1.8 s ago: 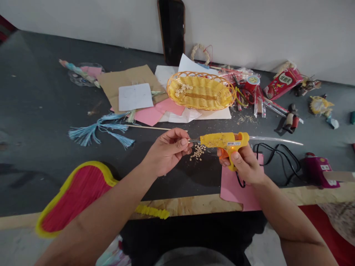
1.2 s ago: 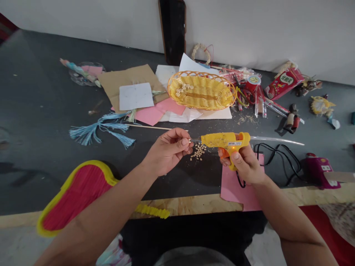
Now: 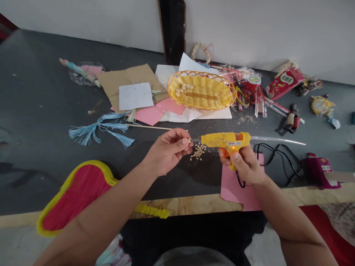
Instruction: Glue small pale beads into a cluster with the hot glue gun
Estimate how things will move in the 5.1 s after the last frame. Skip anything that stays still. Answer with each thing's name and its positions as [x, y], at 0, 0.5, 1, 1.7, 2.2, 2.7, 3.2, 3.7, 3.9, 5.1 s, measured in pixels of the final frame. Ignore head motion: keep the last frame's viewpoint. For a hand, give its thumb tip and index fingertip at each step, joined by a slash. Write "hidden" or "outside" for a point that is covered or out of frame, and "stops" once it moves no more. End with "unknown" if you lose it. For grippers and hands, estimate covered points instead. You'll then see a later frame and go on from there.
yellow hot glue gun: [229, 143] [228, 143] [228, 143] [229, 142] [229, 142] [228, 142] [228, 142] [229, 146] [241, 140] [245, 136]
small pale bead cluster: [189, 140] [189, 140] [189, 141] [190, 140] [189, 140] [189, 140] [189, 139] [188, 136] [187, 134] [185, 134]
left hand: [191, 142]/[186, 139] [190, 141]/[186, 138] [190, 141]/[186, 138] [190, 142]/[185, 139] [191, 142]/[186, 138] [190, 141]/[186, 138] [191, 141]/[186, 138] [191, 138]/[185, 136] [189, 136]/[184, 134] [188, 135]/[183, 134]
right hand: [232, 153]/[226, 147] [232, 153]/[226, 150] [232, 153]/[226, 150] [232, 153]/[227, 150] [231, 153]/[226, 149] [232, 154]/[227, 145] [232, 153]/[229, 143] [239, 149]/[230, 145] [247, 141]/[240, 142] [188, 150]/[192, 149]

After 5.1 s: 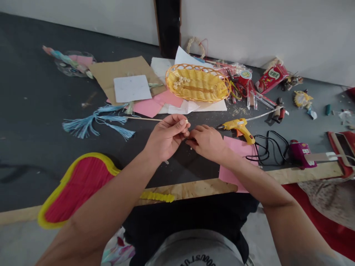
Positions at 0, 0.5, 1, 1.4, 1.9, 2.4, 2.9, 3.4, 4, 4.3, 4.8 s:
small pale bead cluster: [187, 122] [195, 130] [198, 134] [200, 135] [200, 137] [201, 138] [202, 137] [203, 139] [203, 138] [204, 135] [211, 130]
left hand: [190, 122]/[185, 122] [198, 130]/[192, 130] [200, 134]/[196, 133] [201, 135]/[196, 134] [202, 138]/[196, 136] [203, 138]/[197, 132] [202, 137]/[200, 140] [204, 140]/[200, 142] [204, 137]/[201, 140] [203, 137]/[202, 137] [203, 138]/[197, 142]
right hand: [187, 140]/[191, 139] [205, 131]/[203, 132] [202, 134]/[199, 136] [205, 136]/[203, 137] [203, 138]/[200, 139] [202, 141]/[198, 136] [203, 140]/[200, 136] [203, 142]/[199, 140] [203, 141]/[201, 137] [205, 137]/[203, 135] [212, 132]/[208, 129]

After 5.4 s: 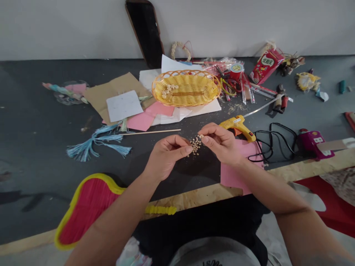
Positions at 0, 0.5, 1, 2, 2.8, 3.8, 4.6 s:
small pale bead cluster: [201, 137] [202, 136] [193, 146] stops
left hand: [195, 149]/[188, 150] [195, 149]/[191, 144] [195, 147]/[194, 146] [196, 150]/[193, 146] [195, 150]/[191, 150] [195, 150]/[194, 146] [195, 149]/[193, 146]
right hand: [202, 138]/[198, 136] [203, 138]/[199, 136] [195, 148]/[188, 145] [197, 147]/[190, 147] [196, 148]/[195, 150] [196, 147]/[190, 145] [196, 148]/[190, 145]

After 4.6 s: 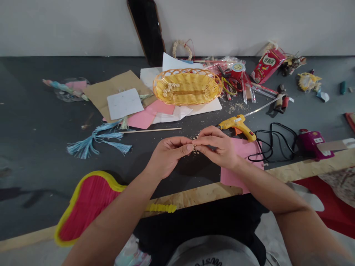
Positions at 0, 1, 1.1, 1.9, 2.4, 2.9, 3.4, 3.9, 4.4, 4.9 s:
right hand: [196, 147]/[191, 143] [194, 152]/[195, 150] [195, 152]/[195, 150] [197, 146]/[196, 146] [196, 144]/[196, 146] [195, 145]/[195, 147] [196, 146]/[195, 147] [196, 145]/[193, 141] [197, 146]/[195, 147] [201, 141]/[194, 142]

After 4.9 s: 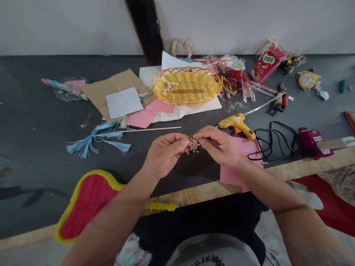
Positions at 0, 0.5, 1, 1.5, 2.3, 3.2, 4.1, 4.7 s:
left hand: [192, 142]/[189, 143] [189, 139]/[186, 142] [192, 142]/[189, 141] [190, 141]/[187, 145] [194, 146]/[191, 149] [196, 146]/[195, 149] [197, 145]/[193, 147] [196, 144]/[193, 147]
right hand: [200, 140]/[193, 140] [196, 144]/[192, 139] [207, 134]/[206, 140] [195, 147]/[196, 142] [193, 149]/[192, 147] [197, 142]/[194, 143] [193, 147]/[191, 145] [195, 145]/[194, 146]

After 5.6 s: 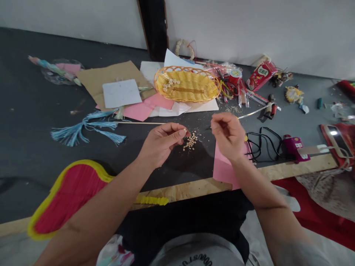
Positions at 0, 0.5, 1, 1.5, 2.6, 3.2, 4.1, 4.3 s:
yellow hot glue gun: [245, 137] [231, 124] [232, 123] [244, 114] [228, 132] [231, 132] [222, 136] [222, 136]
left hand: [188, 131]/[184, 130] [191, 139]/[186, 133] [189, 135]/[184, 132] [190, 139]/[185, 132] [188, 133]/[185, 129] [188, 133]/[186, 128] [191, 134]/[188, 132] [191, 135]/[188, 133]
right hand: [214, 123]/[212, 119] [239, 132]/[239, 126] [237, 129]/[237, 131] [248, 116]/[242, 121] [232, 134]/[226, 128] [235, 136]/[227, 129] [226, 142]/[219, 134] [226, 142]/[219, 135]

